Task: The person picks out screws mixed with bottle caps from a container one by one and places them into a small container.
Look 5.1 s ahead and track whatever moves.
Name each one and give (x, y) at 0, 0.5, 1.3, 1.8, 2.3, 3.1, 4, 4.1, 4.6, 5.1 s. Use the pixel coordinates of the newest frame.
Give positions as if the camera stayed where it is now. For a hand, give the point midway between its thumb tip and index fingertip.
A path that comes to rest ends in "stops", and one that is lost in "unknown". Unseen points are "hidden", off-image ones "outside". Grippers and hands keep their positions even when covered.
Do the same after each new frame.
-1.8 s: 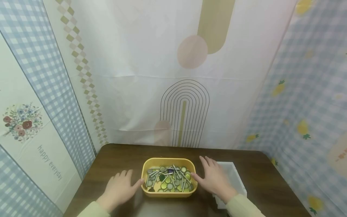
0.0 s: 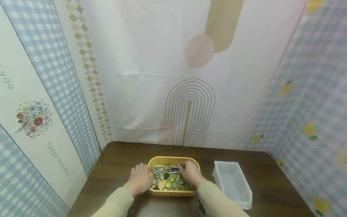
long silver screw: (180, 168) (180, 167) (179, 169) (186, 165) (209, 164) (226, 175) (224, 181) (225, 180) hidden hidden
right hand: (182, 169) (182, 169) (182, 171) (188, 169) (209, 166) (227, 177) (229, 184) (230, 185) (229, 173) (207, 162)

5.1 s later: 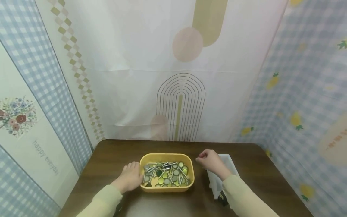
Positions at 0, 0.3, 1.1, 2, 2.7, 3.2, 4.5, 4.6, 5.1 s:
long silver screw: (183, 174) (183, 174) hidden hidden (183, 168) (184, 159) (212, 158) (214, 159) (217, 172)
right hand: (199, 158) (192, 160) (181, 167) (182, 166) (182, 162) (185, 157) (212, 153) (214, 154) (217, 167)

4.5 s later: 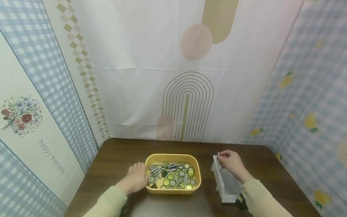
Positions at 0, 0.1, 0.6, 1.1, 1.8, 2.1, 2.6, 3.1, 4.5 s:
long silver screw: (220, 161) (222, 162) (224, 176) (224, 181) (224, 181) hidden hidden hidden hidden
right hand: (220, 156) (222, 158) (224, 171) (224, 176) (224, 174) (224, 168) (208, 162) (189, 175) (187, 177)

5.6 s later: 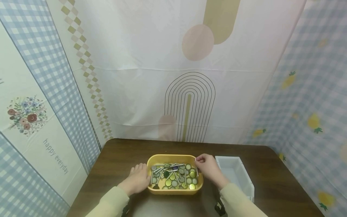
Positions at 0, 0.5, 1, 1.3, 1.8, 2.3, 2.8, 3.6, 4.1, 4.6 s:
long silver screw: (197, 167) (206, 165) (222, 164) (227, 167) (227, 178) (227, 182) (227, 182) hidden hidden hidden
right hand: (196, 162) (206, 160) (221, 158) (226, 162) (227, 172) (225, 176) (225, 177) (227, 168) (217, 161) (198, 165)

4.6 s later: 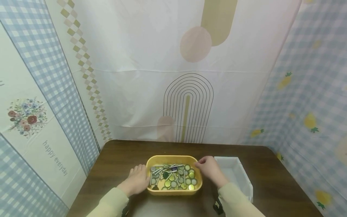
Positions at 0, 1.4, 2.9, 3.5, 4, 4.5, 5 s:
long silver screw: (184, 177) (184, 175) (205, 165) (225, 167) (226, 177) (225, 180) (225, 180)
right hand: (197, 165) (188, 175) (205, 164) (225, 165) (230, 176) (230, 179) (230, 179)

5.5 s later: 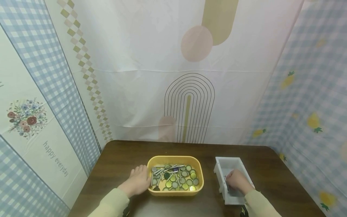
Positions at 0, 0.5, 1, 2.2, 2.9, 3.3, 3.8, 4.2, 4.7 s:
long silver screw: (179, 166) (179, 166) (179, 166) (179, 166) (178, 167) (178, 168) (182, 169) (185, 170) (193, 167)
right hand: (231, 182) (229, 173) (212, 163) (184, 170) (182, 170) (181, 171) unknown

